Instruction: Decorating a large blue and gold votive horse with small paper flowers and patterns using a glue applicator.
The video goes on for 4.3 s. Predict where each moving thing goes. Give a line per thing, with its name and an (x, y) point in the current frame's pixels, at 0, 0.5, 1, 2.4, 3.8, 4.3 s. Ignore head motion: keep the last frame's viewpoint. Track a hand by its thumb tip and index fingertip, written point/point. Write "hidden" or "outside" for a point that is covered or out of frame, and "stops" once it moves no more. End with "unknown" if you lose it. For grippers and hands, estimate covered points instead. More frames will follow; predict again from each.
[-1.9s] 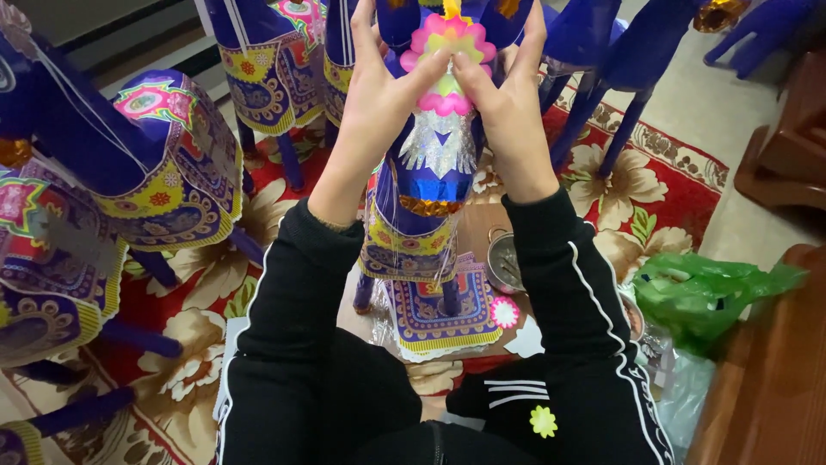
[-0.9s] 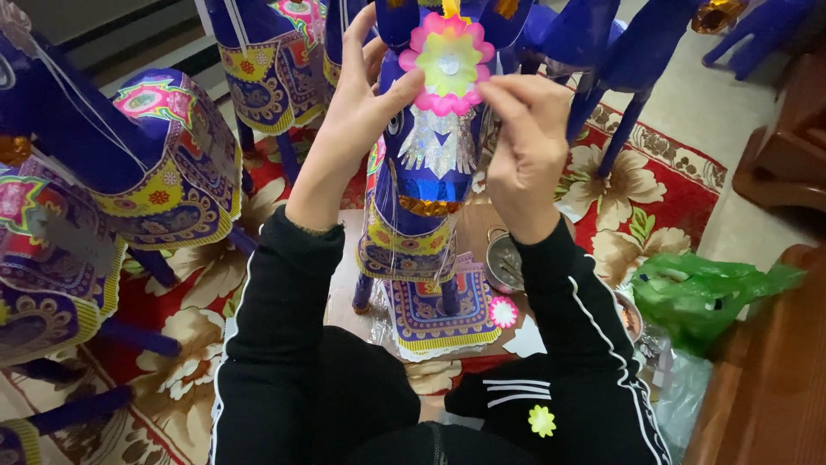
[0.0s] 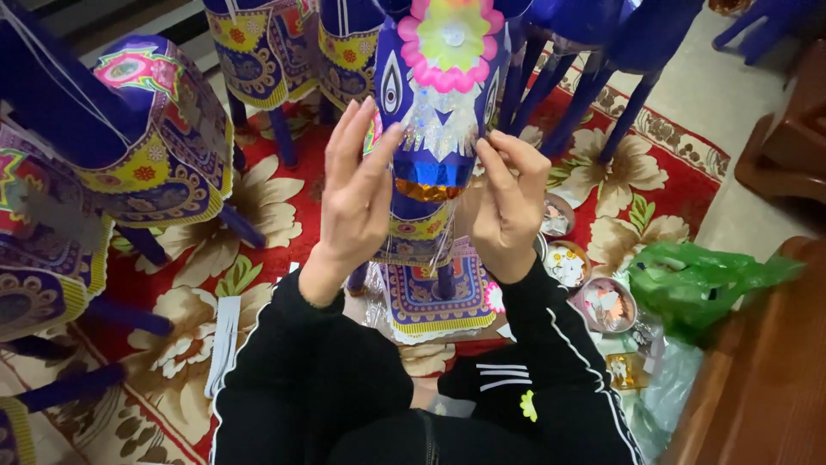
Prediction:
blue paper horse with pink forehead flower: (419, 174) (419, 174) (419, 190) (412, 186) (742, 119) (747, 119)
left hand: (383, 161)/(404, 125) (348, 166)/(377, 137) (364, 286)/(354, 259) (367, 265)/(366, 277) (428, 325)/(417, 316) (424, 330)/(421, 321)
right hand: (496, 170)/(479, 137) (504, 222)/(508, 153) (445, 299)/(449, 282) (442, 276)/(453, 252) (665, 225)/(669, 228) (631, 187)/(638, 193)

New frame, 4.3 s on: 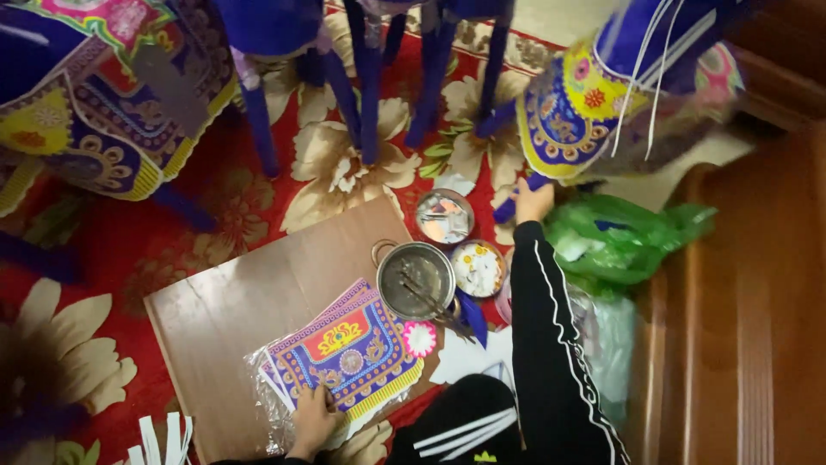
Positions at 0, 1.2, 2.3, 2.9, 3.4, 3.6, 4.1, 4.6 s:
blue paper horse with pink forehead flower: (626, 90) (647, 134) stops
blue paper horse with silver face and yellow mane: (110, 97) (110, 97) (110, 97) (80, 57) (92, 90) (126, 145) (280, 252) (306, 256)
left hand: (339, 413)/(333, 403) (337, 407)/(332, 396) (211, 455)/(210, 443) (223, 429)/(226, 428) (204, 428)/(209, 430) (201, 428)/(202, 432) (209, 437)/(179, 427) (239, 434)/(222, 412)
right hand: (522, 179)/(532, 183) (353, 440)/(346, 420) (234, 289)/(232, 286) (160, 207)/(178, 183) (173, 214)/(182, 205) (219, 247)/(218, 230) (336, 351)/(334, 339) (371, 340)/(372, 320)

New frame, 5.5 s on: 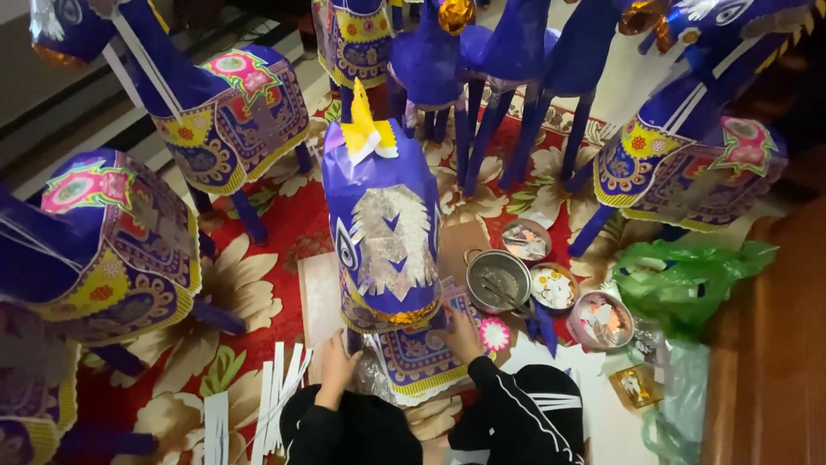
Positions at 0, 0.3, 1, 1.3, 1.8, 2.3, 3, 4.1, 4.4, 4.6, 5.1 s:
left hand: (361, 353)/(341, 326) (357, 349)/(347, 330) (331, 336)/(331, 290) (348, 347)/(344, 276) (339, 343)/(344, 278) (301, 365)/(293, 351) (303, 387)/(301, 397) (322, 374)/(320, 364) (324, 372)/(322, 363) (325, 371)/(324, 360) (355, 342)/(305, 279)
right hand: (437, 335)/(444, 303) (437, 331)/(440, 304) (456, 300)/(452, 286) (472, 274)/(462, 252) (451, 278)/(439, 249) (503, 280)/(504, 276) (451, 381)/(452, 380) outside (558, 464)/(554, 462) outside (570, 264)/(562, 249)

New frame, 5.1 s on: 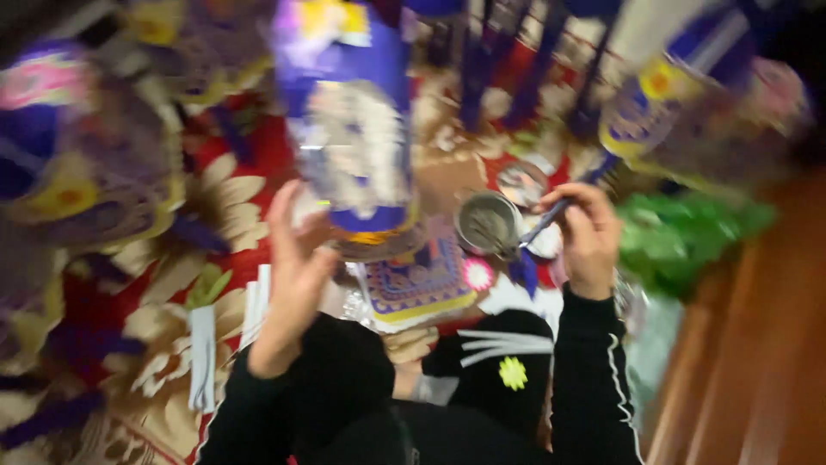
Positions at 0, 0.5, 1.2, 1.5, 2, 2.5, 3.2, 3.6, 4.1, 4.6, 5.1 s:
dark pen-shaped applicator tool: (552, 217) (501, 87) outside outside (460, 6) (462, 2) outside outside (276, 10) outside outside
left hand: (339, 252)/(294, 185) (343, 249)/(301, 171) (341, 243)/(308, 164) (344, 242)/(317, 167) (342, 240)/(314, 166) (346, 237)/(322, 165) (362, 234)/(328, 161) (366, 230)/(332, 158) (368, 230)/(335, 159) stops
right hand: (567, 211)/(562, 194) (474, 89)/(466, 75) (404, 30)/(414, 29) (391, 23)/(415, 34) (390, 45)/(402, 46) (401, 34)/(414, 39) (246, 50)/(272, 34) (248, 29)/(263, 7) (267, 67)/(288, 47) (257, 34)/(275, 16) (283, 58)/(303, 50)

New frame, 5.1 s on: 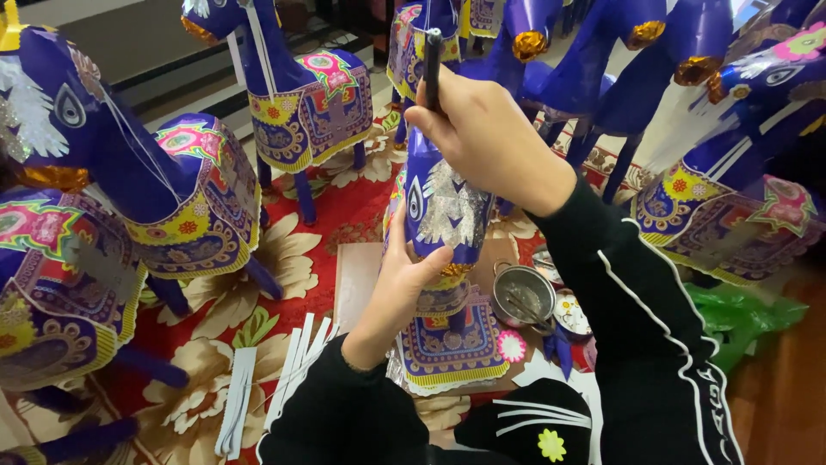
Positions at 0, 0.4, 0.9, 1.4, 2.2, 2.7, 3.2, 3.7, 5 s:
dark pen-shaped applicator tool: (432, 80) (523, 96) (485, 147) (529, 110) (541, 78) (511, 80) (421, 71) (410, 69) (424, 52)
right hand: (412, 116)/(427, 112) (509, 107)/(489, 106) (500, 156)/(482, 130) (521, 120)/(510, 104) (504, 92)/(509, 103) (475, 114)/(483, 118) (404, 105)/(433, 106) (403, 114)/(424, 107) (405, 77)/(430, 62)

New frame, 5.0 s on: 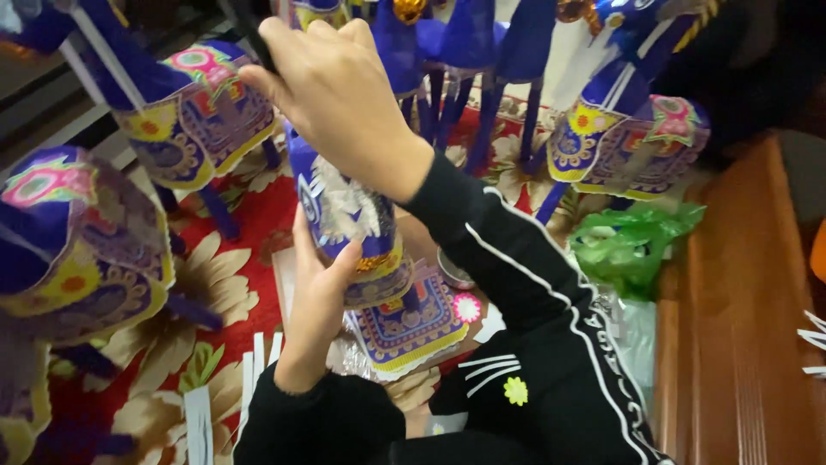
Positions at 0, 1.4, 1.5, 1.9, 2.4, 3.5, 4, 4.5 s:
small folded blue paper ear: (516, 299) (516, 299) (516, 299) (516, 299) (516, 302) (447, 301) (441, 314) (436, 328)
left hand: (354, 246)/(311, 198) (398, 385)/(394, 378) (396, 388)/(392, 379) (403, 398)/(400, 394) (400, 396)/(399, 391) (445, 324)/(440, 315) (441, 327)/(435, 321) (430, 352)/(431, 346)
right hand: (243, 73)/(268, 51) (566, 448)/(565, 459) (568, 439)/(569, 454) (535, 326)/(534, 329) (518, 310)/(520, 310) (448, 325)/(447, 321) (446, 330)/(440, 321) (438, 343)/(431, 332)

